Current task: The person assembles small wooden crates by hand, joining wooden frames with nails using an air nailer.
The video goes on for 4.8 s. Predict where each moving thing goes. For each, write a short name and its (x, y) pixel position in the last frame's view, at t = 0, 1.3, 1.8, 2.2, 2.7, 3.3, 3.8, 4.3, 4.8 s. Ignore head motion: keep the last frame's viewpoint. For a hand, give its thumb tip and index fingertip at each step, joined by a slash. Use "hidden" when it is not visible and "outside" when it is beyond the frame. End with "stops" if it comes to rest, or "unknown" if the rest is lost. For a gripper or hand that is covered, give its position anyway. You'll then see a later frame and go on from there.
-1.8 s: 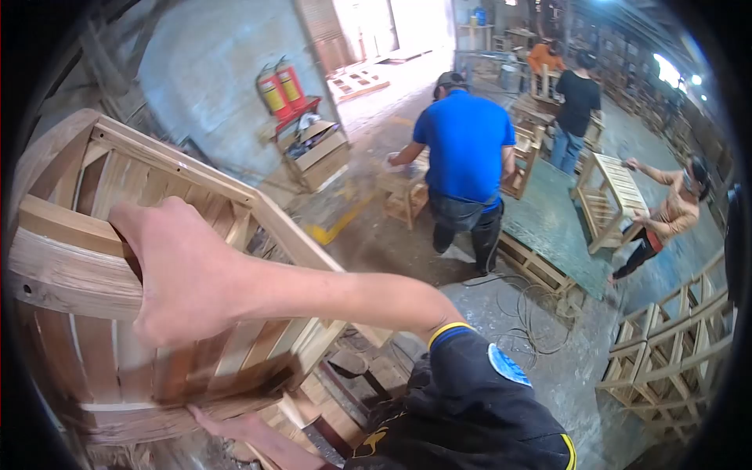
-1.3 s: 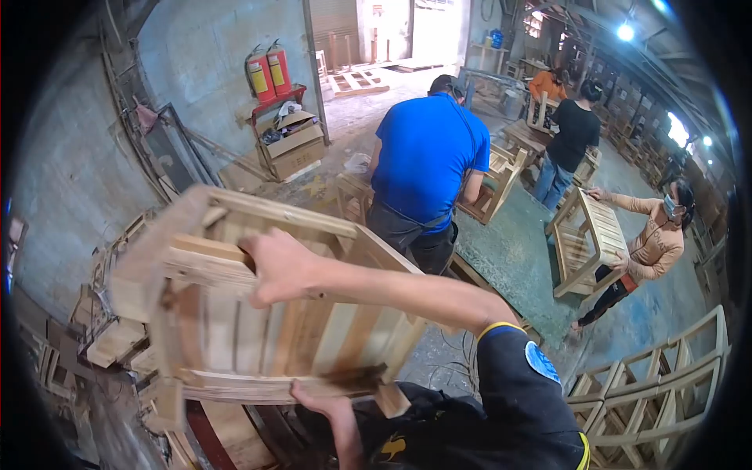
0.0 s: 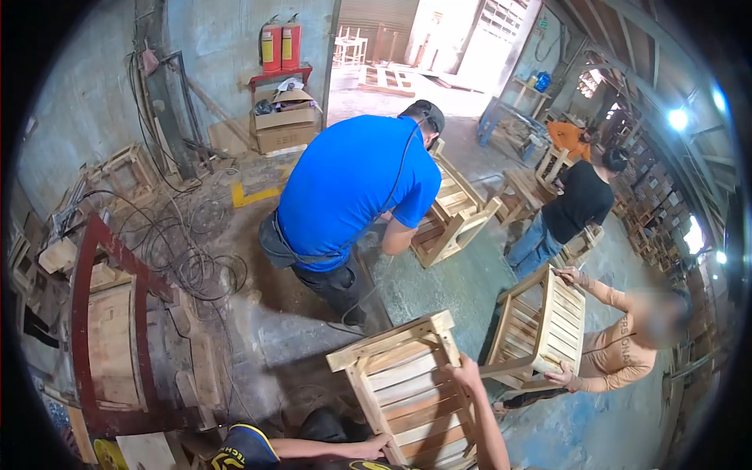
slatted wooden crate: (414, 399) (457, 301) (461, 311) (439, 319) hidden hidden hidden hidden hidden
left hand: (387, 450)/(387, 443) (450, 351)/(444, 358) (297, 331)/(299, 332) (275, 409)/(274, 414) (157, 385)/(160, 385) (66, 351)/(75, 363) (54, 364)/(56, 367) unknown
right hand: (444, 366)/(453, 356) (471, 277)/(476, 276) (442, 322)/(450, 316) (450, 337)/(456, 332) (211, 317)/(210, 312) (69, 301)/(65, 296) (67, 293)/(69, 291) (63, 220)/(60, 210) (58, 233)/(61, 230)

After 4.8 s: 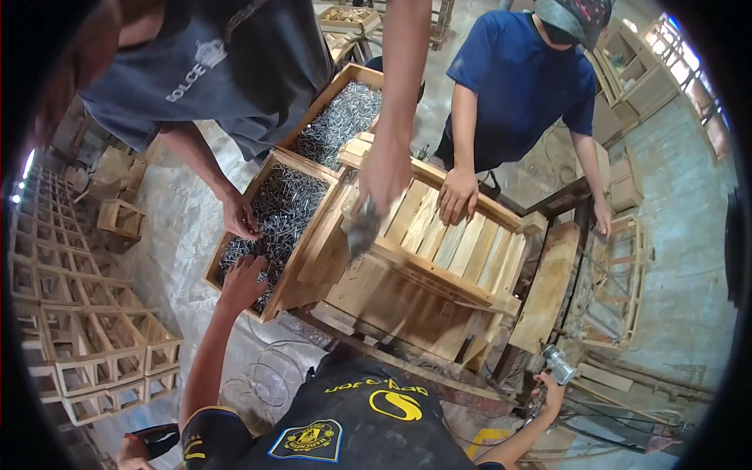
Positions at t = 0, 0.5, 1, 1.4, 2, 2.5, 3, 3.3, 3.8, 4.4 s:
silver pneumatic driver: (557, 367) (550, 364) (534, 357) (533, 358) (517, 373) (495, 353) (501, 340) (513, 323) (517, 304) (516, 306)
handful of screws: hidden (236, 266) (229, 264) (297, 289) (427, 326) (472, 323) (483, 319) (489, 306) hidden hidden
left hand: (264, 281)/(262, 266) (233, 263)/(236, 260) (230, 256)/(233, 258) (231, 268)/(237, 260) (429, 325)/(432, 336) (477, 310)/(475, 322) (484, 306)/(487, 315) (492, 296)/(496, 306) (481, 307)/(478, 312) (490, 303)/(495, 306)
right hand: (544, 374)/(548, 372) (538, 372)/(544, 367) (520, 366)/(524, 363) (518, 366)/(520, 363) (501, 386)/(509, 373) (487, 371)/(493, 359) (488, 357)/(499, 346) (504, 339)/(510, 334) (514, 319)/(516, 319) (513, 322)/(514, 316)

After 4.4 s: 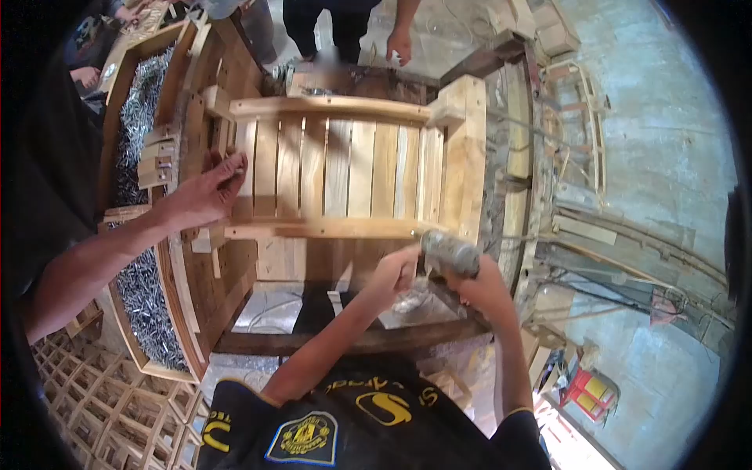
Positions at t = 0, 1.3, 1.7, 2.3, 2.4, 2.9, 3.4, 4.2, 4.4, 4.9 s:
silver pneumatic driver: (450, 255) (451, 245) (453, 260) (469, 51) (452, 50) (410, 75) (409, 79) (415, 18) (401, 74) (546, 199)
left hand: (415, 253)/(421, 258) (401, 204)/(401, 214) (416, 231)/(418, 246) (409, 229)/(406, 246) (408, 227)/(404, 241) (411, 223)/(402, 238) (412, 227)/(403, 238) (410, 227)/(408, 236) (411, 223)/(408, 234) (393, 265)/(393, 271)
right hand: (451, 280)/(452, 265) (452, 267)/(455, 259) (471, 290)/(459, 279) (470, 76)/(480, 70) (457, 75)/(468, 61) (423, 94)/(429, 81) (424, 89)/(427, 80) (422, 47)/(432, 36) (417, 93)/(421, 83) (520, 234)/(540, 189)

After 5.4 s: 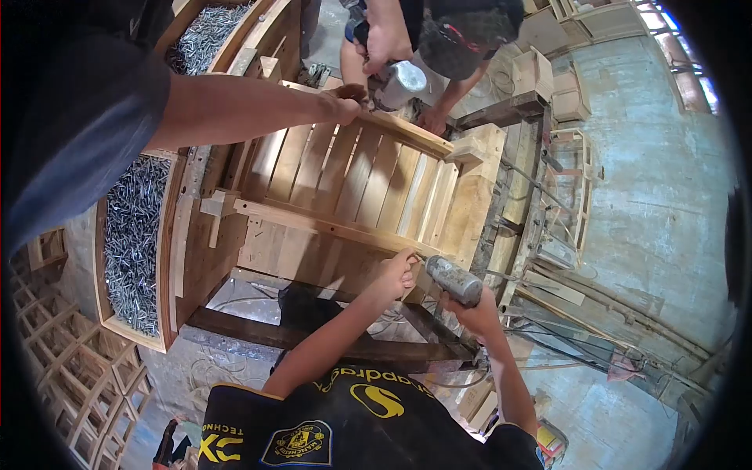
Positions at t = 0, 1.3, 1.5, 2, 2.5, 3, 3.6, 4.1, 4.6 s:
silver pneumatic driver: (454, 281) (455, 266) (443, 269) (428, 284) (380, 279) (359, 247) (351, 240) (297, 259) (261, 219)
handful of screws: (417, 257) hidden hidden hidden (342, 249) (337, 234) (293, 281) hidden hidden
left hand: (411, 247)/(416, 258) (383, 274)/(390, 285) (367, 287)/(370, 298) (349, 255)/(355, 267) (333, 230)/(342, 244) (333, 239)/(342, 245) (294, 280)/(304, 278) (248, 228)/(257, 237) (238, 204)/(254, 203)
right hand: (445, 305)/(452, 291) (454, 290)/(455, 278) (447, 288)/(448, 277) (427, 310)/(425, 291) (386, 310)/(380, 284) (368, 274)/(371, 260) (362, 268)/(362, 255) (312, 294)/(302, 273) (261, 246)/(276, 219)

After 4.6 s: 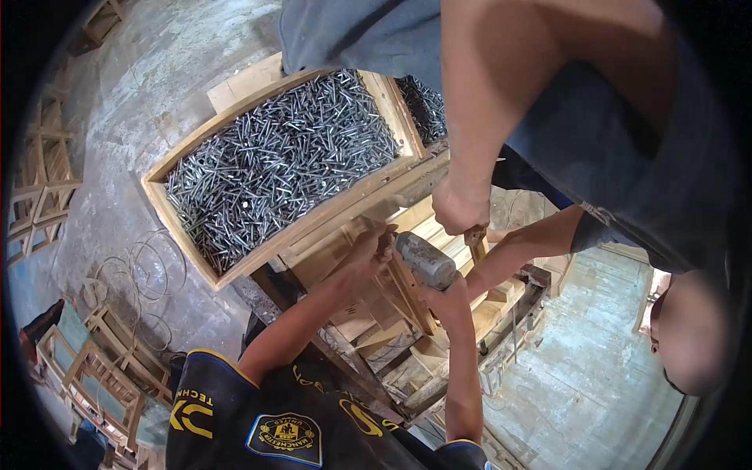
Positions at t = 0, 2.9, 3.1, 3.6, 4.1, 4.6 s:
silver pneumatic driver: (425, 261) (390, 390) (390, 391) (381, 397) (403, 405) (445, 390)
left hand: (384, 218)/(395, 229) (442, 53)/(436, 55) (442, 57)/(438, 62) (442, 81)/(445, 92) (413, 241)/(415, 243) (457, 324)/(453, 333)
right hand: (419, 281)/(428, 267) (368, 408)/(378, 395) (369, 402)/(375, 395) (359, 409)/(364, 404) (386, 412)/(395, 404) (428, 399)/(431, 397)

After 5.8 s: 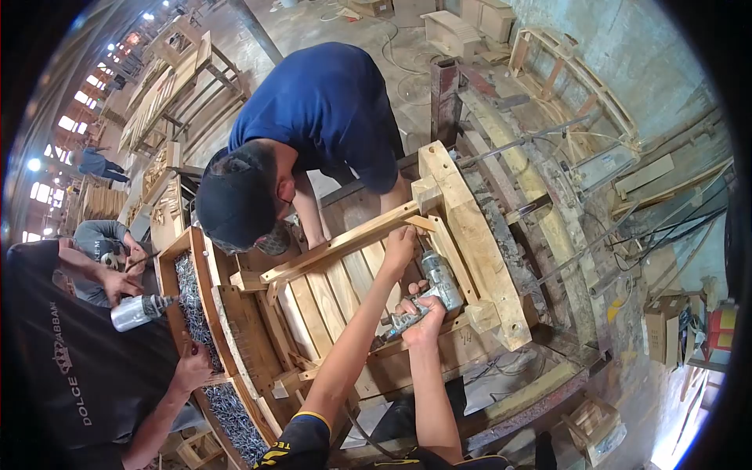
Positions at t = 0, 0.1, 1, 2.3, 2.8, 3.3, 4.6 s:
silver pneumatic driver: (438, 283) (438, 284) (436, 271) (384, 289) (384, 289) (374, 257) (394, 369)
left hand: (414, 226)/(423, 235) (413, 227)/(422, 235) (360, 282)/(369, 285) (422, 234)/(413, 236) (421, 236)/(416, 230) (356, 227)/(351, 230) (399, 279)/(395, 285)
right hand: (421, 300)/(423, 287) (421, 301)/(424, 287) (417, 288)/(422, 278) (395, 321)/(406, 293) (386, 309)/(401, 279) (361, 289)/(383, 266) (396, 402)/(415, 362)

